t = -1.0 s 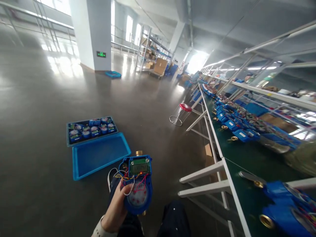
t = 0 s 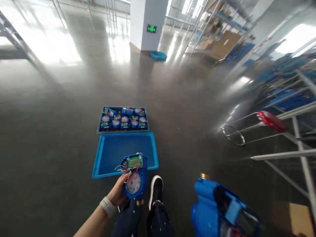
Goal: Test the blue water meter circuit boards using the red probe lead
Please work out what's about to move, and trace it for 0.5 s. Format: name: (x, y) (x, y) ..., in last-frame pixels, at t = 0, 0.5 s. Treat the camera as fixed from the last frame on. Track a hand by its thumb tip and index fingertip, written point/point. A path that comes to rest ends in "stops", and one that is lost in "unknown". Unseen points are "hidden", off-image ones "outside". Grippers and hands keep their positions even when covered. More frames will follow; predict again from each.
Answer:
blue water meter: (135, 177) (138, 146)
blue water meter: (220, 211) (149, 145)
left hand: (134, 171)/(137, 171) (136, 143)/(137, 144)
right hand: (208, 189)/(205, 186) (153, 143)/(151, 144)

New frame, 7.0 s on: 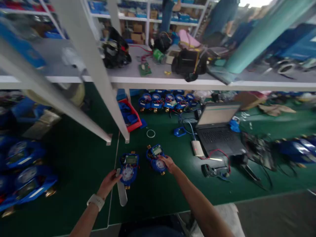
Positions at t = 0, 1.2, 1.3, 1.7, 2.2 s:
blue water meter: (129, 169) outside outside outside outside
blue water meter: (157, 159) hidden hidden outside hidden
left hand: (120, 175)/(119, 172) outside outside outside outside

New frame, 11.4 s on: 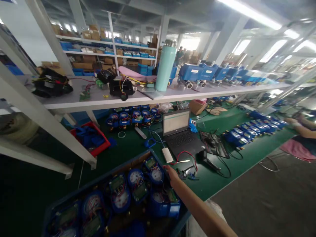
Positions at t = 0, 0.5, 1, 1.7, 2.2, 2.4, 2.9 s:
red probe lead: (192, 160) (192, 160) (196, 162) (170, 148) (162, 148) stops

